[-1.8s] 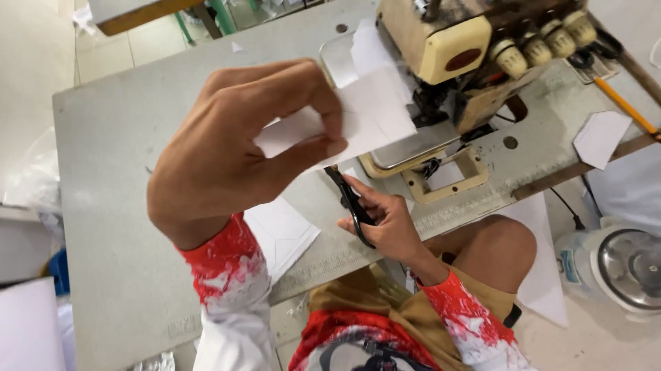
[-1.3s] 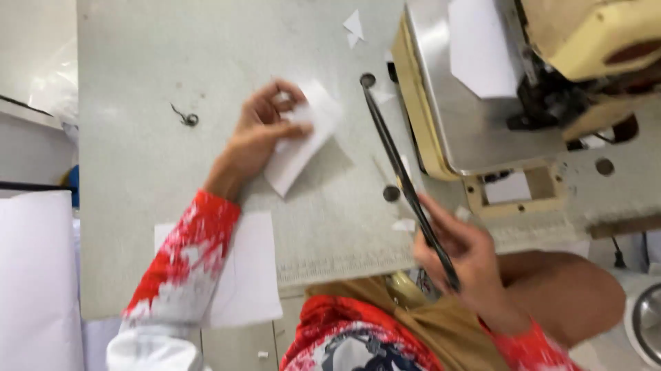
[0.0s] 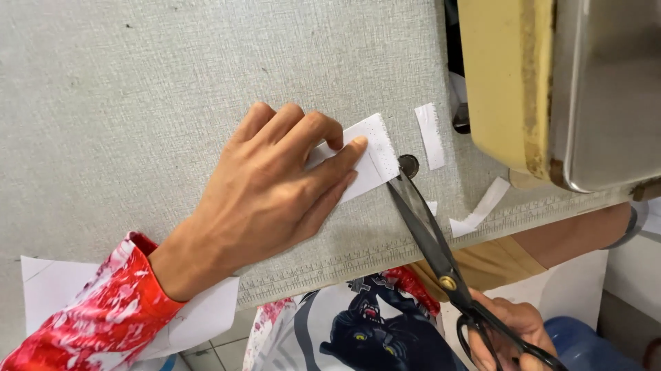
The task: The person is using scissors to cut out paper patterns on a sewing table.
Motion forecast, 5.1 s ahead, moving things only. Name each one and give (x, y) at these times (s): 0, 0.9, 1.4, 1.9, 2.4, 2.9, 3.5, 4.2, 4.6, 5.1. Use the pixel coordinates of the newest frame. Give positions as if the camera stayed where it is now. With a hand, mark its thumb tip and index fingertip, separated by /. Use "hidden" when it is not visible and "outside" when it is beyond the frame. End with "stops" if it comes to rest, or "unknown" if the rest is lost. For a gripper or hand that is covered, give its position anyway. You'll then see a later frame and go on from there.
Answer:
black tailor's scissors: (446, 278) (425, 273) (427, 272) (427, 270) (426, 269) (425, 266) (426, 267) (426, 266) (423, 261) (417, 253)
left hand: (357, 173)/(357, 147) (351, 170)/(354, 142) (350, 165)/(350, 142) (350, 168)/(346, 141) (351, 167)/(343, 142) (350, 168)/(343, 142) (347, 169)/(340, 141) (348, 168)/(339, 140) (350, 169)/(339, 140) (344, 172)/(337, 149)
right hand: (523, 348)/(473, 289) (445, 360)/(446, 287) (443, 355)/(448, 284) (447, 358)/(447, 283) (441, 358)/(445, 282) (442, 352)/(446, 280) (440, 354)/(448, 283) (442, 354)/(448, 281) (436, 352)/(445, 278) (434, 343)/(440, 269)

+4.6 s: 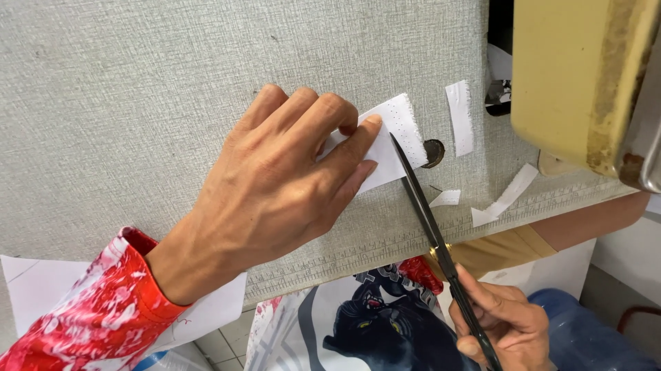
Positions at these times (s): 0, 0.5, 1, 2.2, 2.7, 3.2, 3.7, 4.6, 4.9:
black tailor's scissors: (441, 249) (437, 242) (437, 240) (464, 264) (463, 278) (451, 266) (441, 262) (439, 257) (438, 255)
small white pattern piece: (370, 146) (373, 146) (375, 151) (386, 123) (370, 165) (373, 184) stops
left hand: (377, 156)/(368, 122) (374, 160)/(366, 133) (380, 165)/(344, 163) (402, 154)/(381, 100) (371, 207)/(356, 156) (382, 223)/(362, 173) (385, 221)/(359, 172) stops
right hand: (455, 342)/(464, 267) (456, 335)/(461, 259) (453, 338)/(458, 257) (480, 359)/(490, 285) outside/(490, 301) (484, 355)/(473, 285) (458, 355)/(461, 279) (459, 353)/(459, 276) (451, 350)/(459, 274)

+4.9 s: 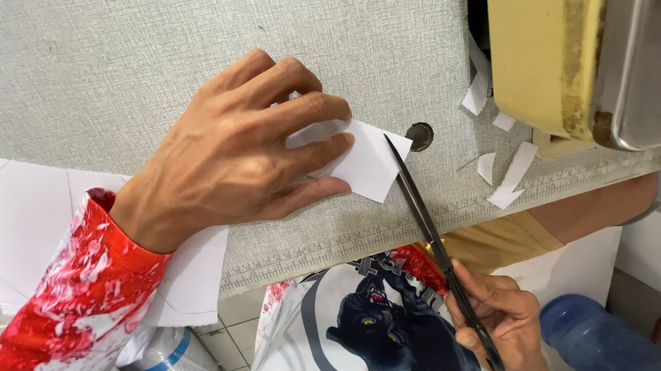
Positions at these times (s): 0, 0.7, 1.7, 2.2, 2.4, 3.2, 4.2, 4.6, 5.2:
black tailor's scissors: (436, 245) (435, 246) (434, 243) (455, 233) (460, 235) (446, 256) (447, 258) (452, 260) (438, 254)
small white pattern piece: (351, 156) (353, 154) (353, 153) (351, 112) (359, 118) (342, 169) (341, 171) (346, 175) (348, 177)
left hand: (359, 193)/(339, 145) (361, 192)/(339, 145) (360, 191)/(341, 145) (333, 161)/(339, 159) (357, 169)/(359, 113) (355, 197)/(354, 149) (352, 226)/(357, 151) (349, 224)/(387, 133) (360, 213)/(370, 145)
right hand: (450, 340)/(458, 264) (451, 340)/(456, 265) (444, 338)/(456, 262) (462, 321)/(477, 255) (469, 328)/(483, 259) (517, 338)/(472, 269) (521, 328)/(476, 263) (532, 329)/(479, 271) (480, 344)/(460, 271)

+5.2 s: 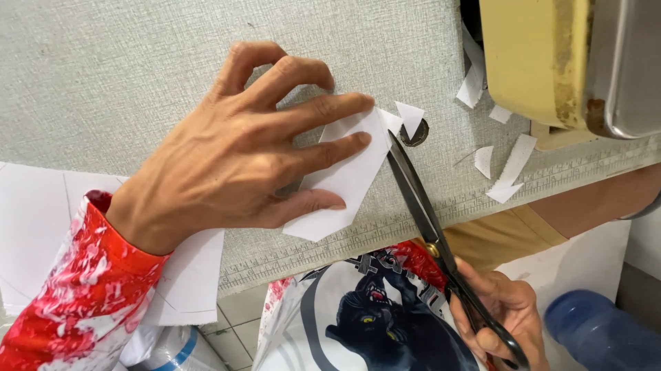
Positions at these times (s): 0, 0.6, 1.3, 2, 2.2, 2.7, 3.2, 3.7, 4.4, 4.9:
black tailor's scissors: (438, 248) (435, 244) (437, 246) (436, 246) (436, 245) (430, 238) (429, 233) (433, 226) (501, 225) (549, 218)
small white pattern piece: (341, 171) (339, 170) (340, 169) (343, 166) (343, 165) (340, 166) (340, 167) (339, 166) (371, 144) (385, 105)
left hand: (353, 207)/(364, 139) (348, 206)/(363, 138) (349, 207)/(362, 137) (354, 207)/(362, 134) (355, 205)/(363, 132) (350, 206)/(361, 136) (349, 206)/(360, 136) (350, 209)/(357, 132) (366, 175)/(384, 40) (402, 115)/(444, 32)
right hand: (481, 339)/(460, 265) (462, 338)/(459, 264) (447, 339)/(459, 263) (448, 339)/(458, 264) (451, 340)/(459, 265) (447, 338)/(452, 258) (443, 331)/(452, 253) (448, 318)/(458, 247) (490, 306)/(526, 252) (555, 291)/(577, 231)

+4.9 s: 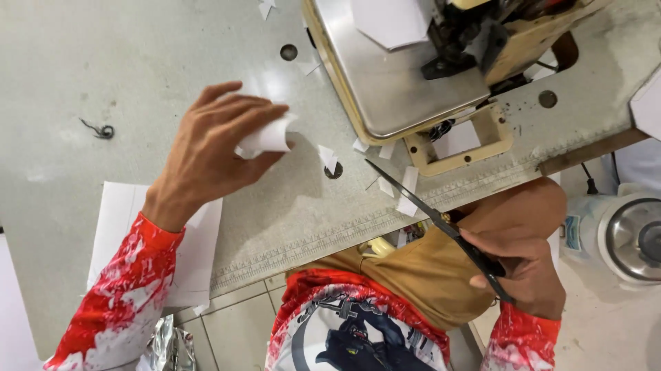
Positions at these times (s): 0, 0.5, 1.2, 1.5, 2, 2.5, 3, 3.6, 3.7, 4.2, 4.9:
black tailor's scissors: (442, 222) (458, 227) (451, 227) (454, 229) (444, 223) (441, 225) (442, 226) (420, 285) (422, 291) (403, 280) (398, 283)
small white pattern piece: (265, 135) outside outside (377, 25) (377, 25) (377, 25) (377, 25) hidden hidden hidden hidden
large white sheet with traced patterns: (155, 245) (155, 245) (155, 245) (155, 245) (215, 218) (263, 195) (261, 193) (275, 162) stops
left hand: (291, 147)/(289, 109) (411, 63)/outside (422, 2)/outside (276, 28)/outside (227, 198)/(204, 155) (289, 175)/(296, 160) (274, 130)/(271, 106) (297, 190)/(284, 128) (299, 193)/(284, 128) (301, 201)/(285, 134) (301, 201)/(285, 135)
right hand: (466, 283)/(464, 228) (488, 287)/(482, 235) (479, 285)/(473, 233) (484, 284)/(477, 231) (475, 281)/(467, 230) (469, 283)/(463, 229) (471, 282)/(465, 231) (461, 344)/(442, 296) (465, 345)/(444, 303) (422, 354)/(421, 291) (420, 347)/(415, 292)

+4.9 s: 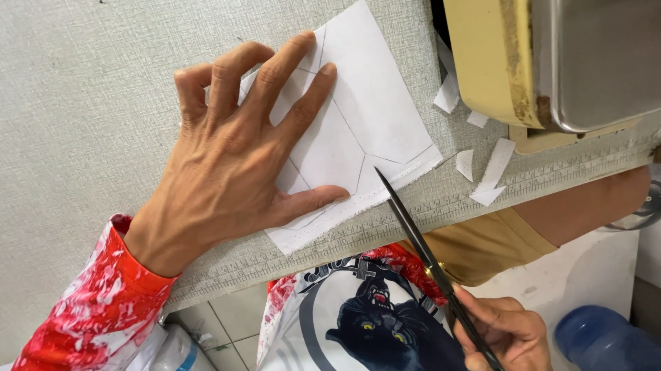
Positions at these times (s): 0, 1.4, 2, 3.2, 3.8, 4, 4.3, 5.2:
black tailor's scissors: (436, 270) (434, 268) (429, 262) (424, 260) (419, 255) (416, 250) (414, 248) (409, 246)
large white sheet with traced patterns: (322, 132) (320, 137) (320, 140) (323, 140) (323, 140) (324, 144) stops
left hand: (352, 197)/(326, 74) (354, 204)/(330, 83) (354, 205)/(328, 85) (356, 209)/(332, 88) (355, 210)/(325, 72) stops
right hand: (458, 345)/(460, 288) (454, 353)/(459, 282) (448, 350)/(456, 280) (443, 349)/(450, 275) (437, 347)/(442, 270) (438, 344)/(438, 268) (434, 343)/(437, 266) (428, 339)/(434, 265)

